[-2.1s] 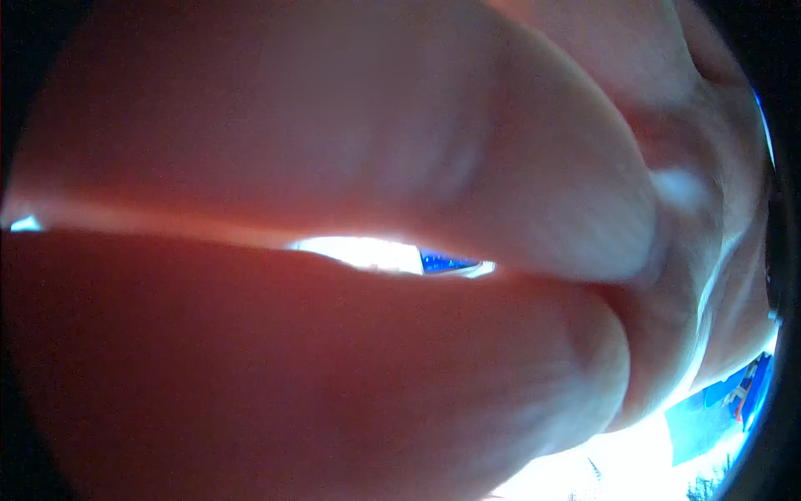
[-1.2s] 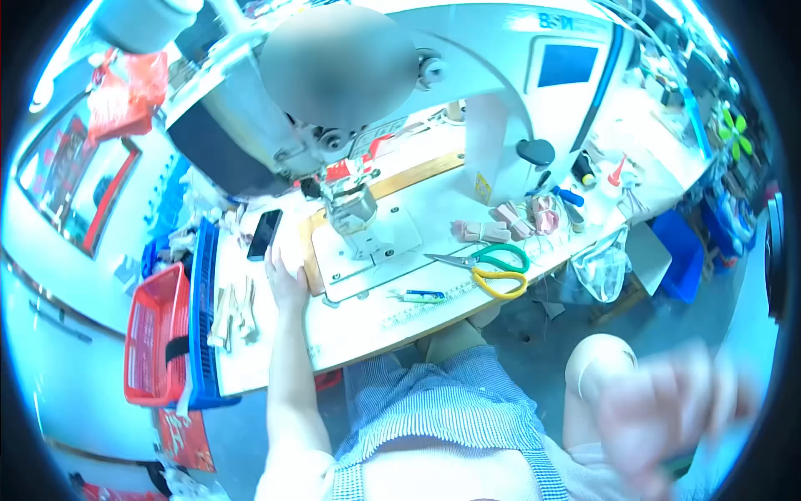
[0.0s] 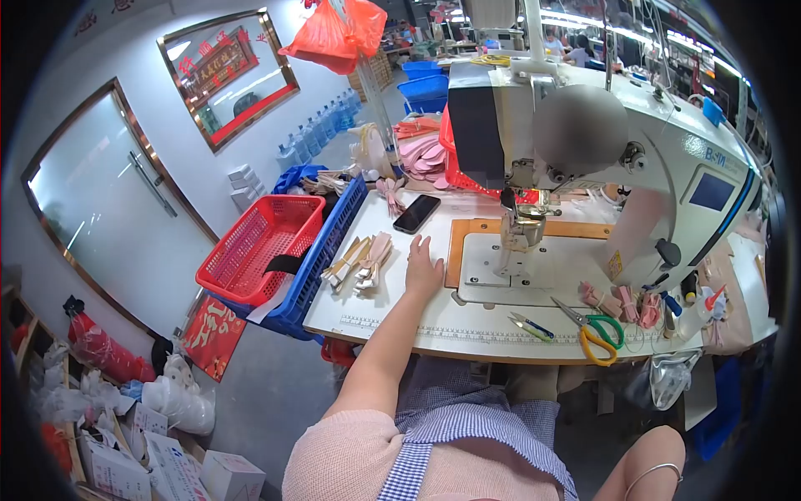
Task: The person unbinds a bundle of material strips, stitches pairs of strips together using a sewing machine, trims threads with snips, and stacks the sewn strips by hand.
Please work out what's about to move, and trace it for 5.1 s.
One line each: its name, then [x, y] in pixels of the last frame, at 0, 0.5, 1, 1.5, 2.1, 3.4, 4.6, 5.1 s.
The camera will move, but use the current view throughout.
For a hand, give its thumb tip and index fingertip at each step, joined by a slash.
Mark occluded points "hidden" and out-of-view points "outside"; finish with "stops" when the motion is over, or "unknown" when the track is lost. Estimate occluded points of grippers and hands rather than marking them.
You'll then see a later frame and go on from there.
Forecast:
bundle of tan and white strips: [373, 261] [361, 257] [361, 316] [362, 388] [315, 435] [298, 452] [308, 465] [306, 467]
thin pale rubber band: hidden hidden [361, 319] [360, 396] [312, 443] [297, 461] [306, 474] [304, 476]
left hand: [440, 262]/[427, 240] [371, 279]/[362, 261] [346, 325]/[370, 318] [351, 397]/[379, 391] [309, 444]/[331, 437] [295, 464]/[313, 457] [304, 477]/[321, 470] [303, 479]/[319, 472]
right hand: [653, 470]/[676, 473] [512, 356]/[514, 343] [489, 362]/[493, 350] [439, 284]/[443, 275] [389, 330]/[388, 320] [349, 380]/[349, 374] [335, 394]/[337, 384] [335, 397]/[338, 386]

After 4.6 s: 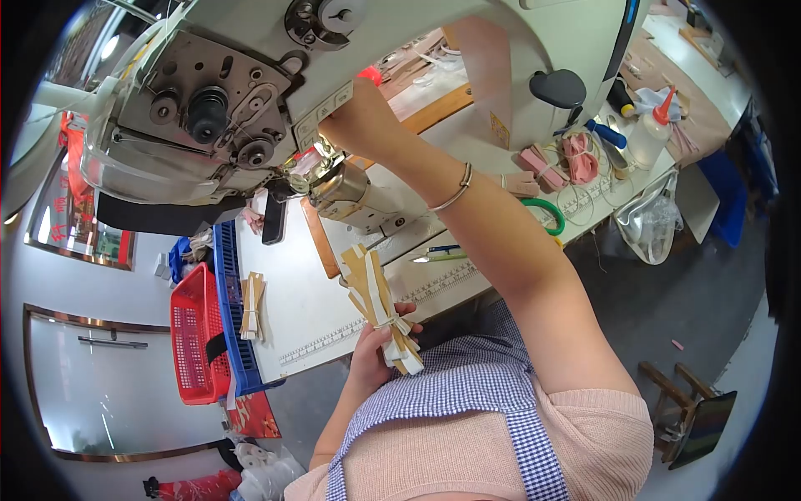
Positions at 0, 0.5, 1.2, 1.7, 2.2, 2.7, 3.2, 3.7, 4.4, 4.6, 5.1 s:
bundle of tan and white strips: [379, 308] [380, 314] [377, 320] [363, 309] [371, 327] [374, 327] [398, 332] [369, 334] [365, 305] [364, 304] [341, 303]
thin pale rubber band: [387, 322] [388, 327] [391, 328] [380, 315] [385, 336] [387, 335] [408, 335] [433, 287] [467, 214] stops
left hand: [388, 329]/[402, 306] [389, 336]/[404, 311] [381, 345]/[395, 320] [368, 336]/[376, 307] [381, 360]/[386, 320] [386, 356]/[383, 319] [408, 361]/[409, 338] [383, 361]/[389, 337] [379, 336]/[371, 317] [375, 335]/[367, 316] [324, 315]/[299, 302]
right hand: [313, 119]/[306, 103] [318, 126]/[310, 108] [334, 178]/[336, 167] [364, 249]/[365, 225] [388, 343]/[381, 338] [388, 344]/[381, 336] [411, 339]/[409, 336] [462, 203]/[468, 195] [376, 318]/[377, 313] [384, 305]/[387, 302] [398, 317]/[402, 313]

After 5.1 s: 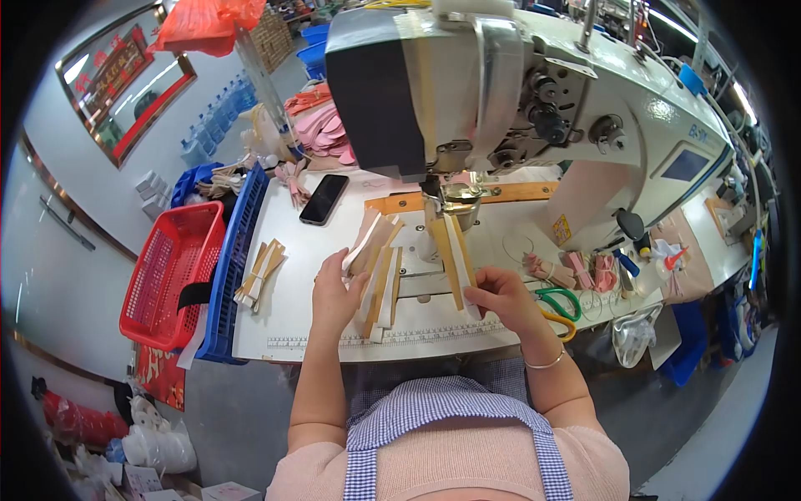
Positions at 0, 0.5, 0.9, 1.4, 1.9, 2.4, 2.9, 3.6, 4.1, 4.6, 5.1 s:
bundle of tan and white strips: [378, 276] [363, 257] stops
tan strip with white tape: [454, 261] [423, 286] [394, 272] [388, 269] [451, 256] [456, 256] [451, 250] [448, 241] [449, 225] stops
tan strip with white tape: hidden [387, 278] [367, 267] [368, 275] hidden hidden hidden hidden hidden hidden hidden
left hand: [364, 276]/[344, 251] [388, 306]/[377, 289] [379, 298]/[374, 290] [381, 303]/[374, 294] [432, 243]/[443, 229] [431, 239]/[445, 227] [431, 228]/[442, 217] [433, 230]/[440, 214] [431, 233]/[444, 220] [433, 239]/[433, 240] [441, 241]/[439, 245]
right hand: [467, 294]/[468, 294] [431, 309]/[427, 310] [404, 300]/[399, 297] [399, 296]/[395, 293] [461, 281]/[453, 280] [471, 274]/[461, 274] [461, 268]/[450, 268] [456, 265]/[448, 265] [456, 249]/[447, 247] stops

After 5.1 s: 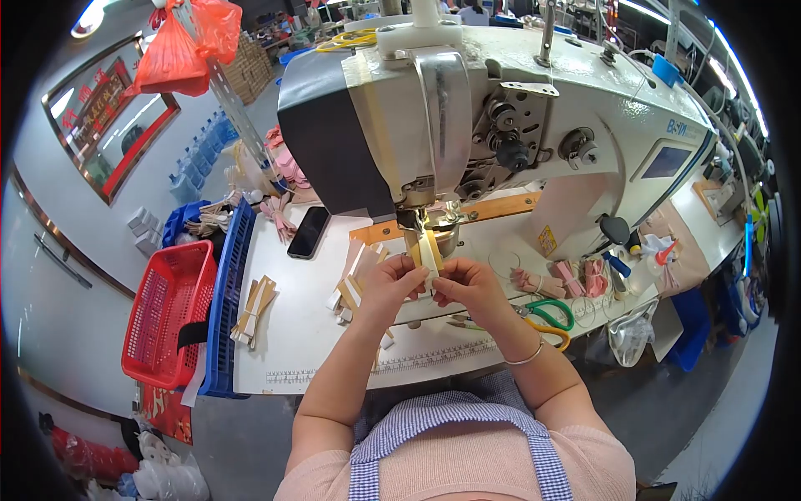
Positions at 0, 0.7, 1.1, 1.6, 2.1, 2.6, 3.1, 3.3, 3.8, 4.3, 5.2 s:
tan strip with white tape: [428, 252] [428, 246] [426, 239] [423, 236] [427, 237] [425, 233] [425, 234] [388, 245] [420, 227] [425, 226] [381, 240]
left hand: [423, 270]/[422, 274] [424, 270]/[422, 278] [416, 250]/[413, 259] [414, 239]/[413, 243] [412, 233]/[416, 237] [410, 215]/[406, 218] [409, 220]/[410, 218] [405, 242]/[409, 243] [403, 221]/[405, 211] [411, 220]/[408, 197] [410, 235]/[395, 221]
right hand: [438, 281]/[434, 275] [441, 274]/[439, 280] [432, 258]/[429, 266] [431, 251]/[425, 259] [453, 242]/[449, 248] [448, 245]/[446, 232] [441, 250]/[442, 236] [444, 243]/[446, 232] [433, 249]/[430, 243] [420, 257]/[420, 248] [450, 239]/[439, 230]

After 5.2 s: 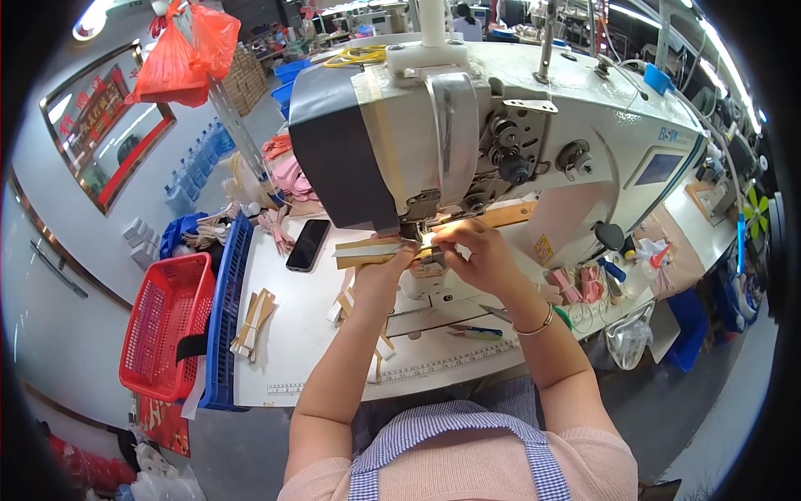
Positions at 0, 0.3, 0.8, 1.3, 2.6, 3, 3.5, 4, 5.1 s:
tan strip with white tape: [382, 252] [378, 249] [377, 246] [377, 245] [434, 260] [435, 262] [437, 268] [433, 257] [326, 191]
left hand: [410, 247]/[395, 233] [406, 246]/[397, 234] [404, 245]/[401, 233] [403, 243]/[400, 230] [420, 277]/[429, 265] [417, 277]/[429, 267] [422, 281]/[431, 274] [420, 280]/[428, 268] [347, 215]/[328, 195]
right hand: [450, 250]/[440, 241] [445, 244]/[438, 236] [444, 241]/[437, 233] [442, 238]/[438, 232] [439, 288]/[432, 302] [468, 189]/[470, 177] [476, 220]/[482, 214] [435, 284]/[429, 296] [461, 334]/[459, 321]

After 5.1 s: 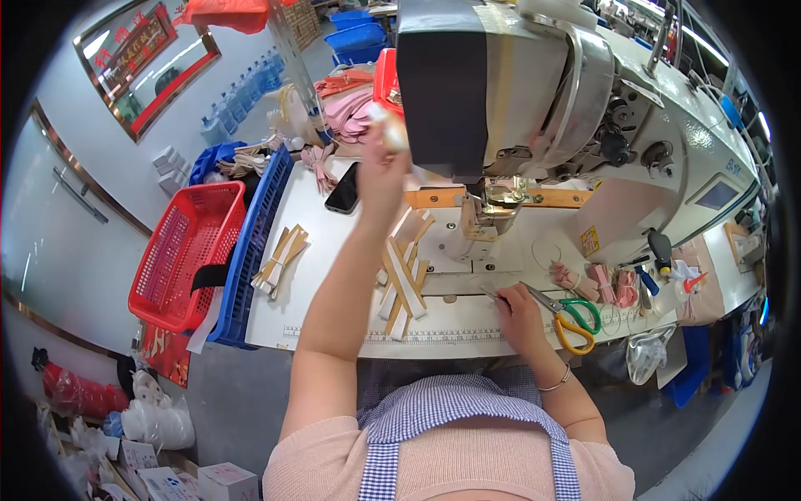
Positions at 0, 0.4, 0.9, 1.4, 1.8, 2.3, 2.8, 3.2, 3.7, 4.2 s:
bundle of tan and white strips: [402, 278] [420, 279] [500, 295] stops
tan strip with white tape: hidden hidden [553, 270] [491, 278] [493, 266] [489, 262] [492, 249] [490, 232] [489, 217] [490, 206]
small thread snips: [497, 298] [414, 296] [561, 278] [501, 267] [504, 267] [501, 260] [503, 280] [500, 260] [511, 253] hidden
left hand: [407, 157]/[390, 134] [390, 274]/[388, 255] [443, 302]/[439, 282] [468, 254]/[481, 239] [470, 242]/[486, 228] [473, 235]/[485, 221] [474, 243]/[489, 235] [473, 238]/[488, 229] [468, 223]/[467, 226] [480, 213]/[470, 221]
right hand: [498, 306]/[499, 292] [417, 307]/[426, 286] [548, 276]/[554, 270] [490, 279]/[488, 280] [498, 258]/[497, 267] [493, 254]/[492, 267] [495, 286]/[493, 295] [491, 266]/[493, 274] [496, 249]/[503, 236] [502, 242]/[503, 231]

